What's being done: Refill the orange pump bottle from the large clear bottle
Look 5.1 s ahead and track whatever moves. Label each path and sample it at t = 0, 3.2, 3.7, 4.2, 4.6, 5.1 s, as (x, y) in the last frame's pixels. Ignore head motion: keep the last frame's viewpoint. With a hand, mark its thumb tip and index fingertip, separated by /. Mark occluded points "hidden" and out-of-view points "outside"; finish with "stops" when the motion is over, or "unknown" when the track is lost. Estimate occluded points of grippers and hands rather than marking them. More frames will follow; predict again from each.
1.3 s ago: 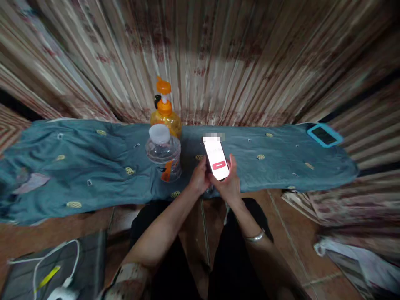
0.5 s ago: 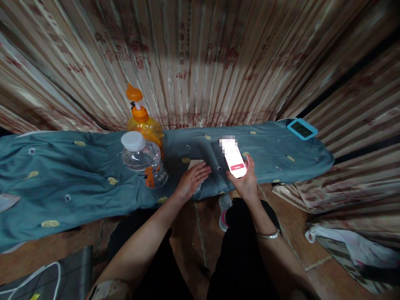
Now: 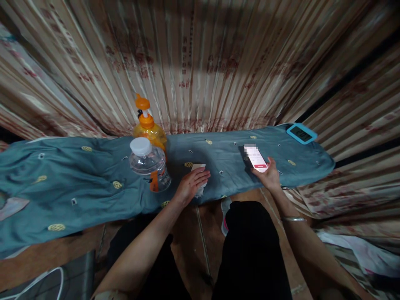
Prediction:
smartphone: (256, 158) (277, 157) stops
white tissue: (199, 177) (195, 182) (195, 182) (193, 184) (201, 176) (206, 184)
right hand: (251, 168)/(268, 157) (253, 190)/(263, 174) (245, 191)/(251, 176) unknown

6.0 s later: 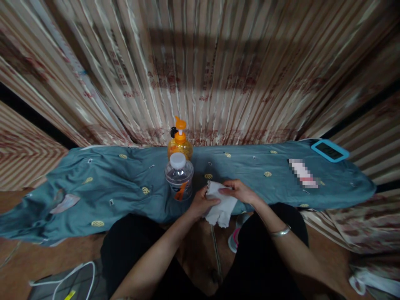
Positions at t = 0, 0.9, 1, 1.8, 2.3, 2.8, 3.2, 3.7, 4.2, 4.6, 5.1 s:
white tissue: (220, 205) (217, 180) (219, 178) (215, 189) stops
left hand: (222, 201)/(218, 189) (207, 192)/(211, 185) (203, 191)/(209, 182) (213, 210)/(211, 189) (191, 186)/(162, 164) (193, 186)/(178, 169) (187, 188)/(172, 172) stops
right hand: (218, 189)/(223, 192) (219, 177)/(220, 169) (226, 174)/(226, 168) (217, 187)/(217, 175) (163, 167)/(179, 152) (168, 165)/(182, 160) (161, 170)/(175, 162) (160, 172)/(173, 164) (163, 172)/(177, 161) (158, 173)/(173, 160) (159, 171)/(173, 160)

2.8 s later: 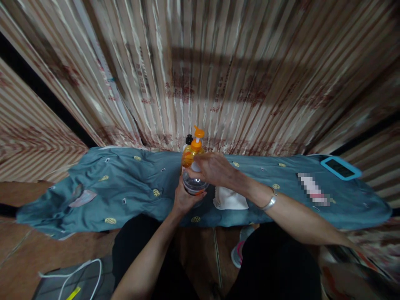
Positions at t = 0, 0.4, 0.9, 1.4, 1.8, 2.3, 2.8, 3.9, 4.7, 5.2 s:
white bottle cap: (196, 166) (191, 167) (188, 169) (189, 168) (188, 168) (188, 167) (188, 168) (189, 170) (190, 165) (256, 186)
left hand: (205, 192)/(190, 174) (199, 193)/(185, 176) stops
right hand: (185, 170)/(197, 165) (179, 173)/(190, 167) (178, 175)/(189, 168) (181, 176)/(192, 167) (176, 176)/(190, 165) (178, 174)/(189, 165) (180, 176)/(190, 165) (180, 178)/(190, 164) (182, 174)/(189, 162) (248, 187)/(259, 188)

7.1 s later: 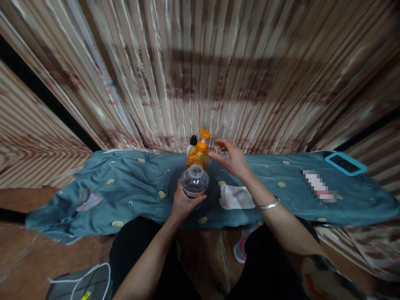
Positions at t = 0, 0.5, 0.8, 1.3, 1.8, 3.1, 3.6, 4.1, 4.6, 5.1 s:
white tissue: (237, 197) (237, 197) (237, 197) (237, 197) (236, 200) (242, 207) stops
orange bottle: (199, 157) (208, 158) (234, 168) (253, 180) (264, 182) (243, 181) (241, 184) stops
orange pump head with tube: (204, 140) (219, 136) (254, 138) (277, 153) (292, 154) (257, 160) (257, 164) stops
left hand: (205, 196)/(188, 177) (203, 193)/(188, 176) (202, 188)/(187, 173) (202, 205)/(197, 190) (218, 201)/(227, 201) (244, 199)/(235, 183) stops
right hand: (209, 155)/(215, 144) (209, 147)/(215, 145) (242, 150)/(247, 148) (263, 162)/(266, 161) (276, 163)/(276, 163) (244, 172)/(240, 166) (247, 174)/(248, 162) (245, 174)/(250, 162) (246, 175)/(254, 163) (249, 173)/(253, 164)

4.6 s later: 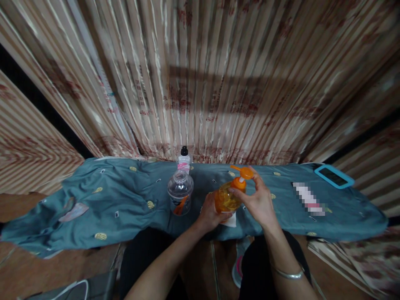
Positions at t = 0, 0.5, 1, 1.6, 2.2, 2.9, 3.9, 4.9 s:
orange pump head with tube: (242, 179) (243, 179) (243, 179) (243, 179) (242, 178) (244, 178) (268, 158) (382, 166)
right hand: (232, 188)/(241, 176) (234, 186)/(240, 177) (231, 185)/(236, 176) (234, 188)/(233, 180) (236, 189)/(234, 178) (234, 187)/(241, 176) (256, 167)/(256, 162) (338, 163)/(354, 158)

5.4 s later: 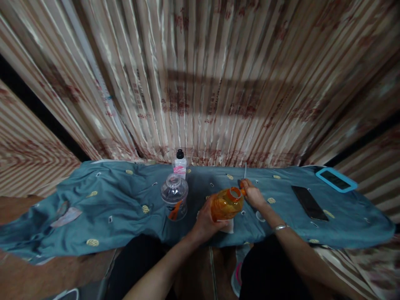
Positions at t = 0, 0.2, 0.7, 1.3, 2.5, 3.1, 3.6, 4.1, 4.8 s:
large clear bottle: (175, 197) (175, 197) (175, 197) (175, 197) hidden hidden (252, 189) (279, 223) (267, 247)
orange bottle: (226, 204) (226, 204) (228, 202) (228, 204) (232, 206) (228, 213) (211, 191) (222, 195) (225, 200)
left hand: (228, 224)/(219, 196) (229, 225)/(218, 197) (227, 224)/(219, 203) (231, 228)/(220, 200) (230, 239)/(217, 204) (230, 253)/(218, 212) (221, 226)/(207, 199) (226, 217)/(215, 196) (243, 263)/(222, 201)
right hand: (241, 188)/(239, 181) (244, 191)/(241, 181) (251, 197)/(250, 183) (236, 220)/(239, 197) unknown

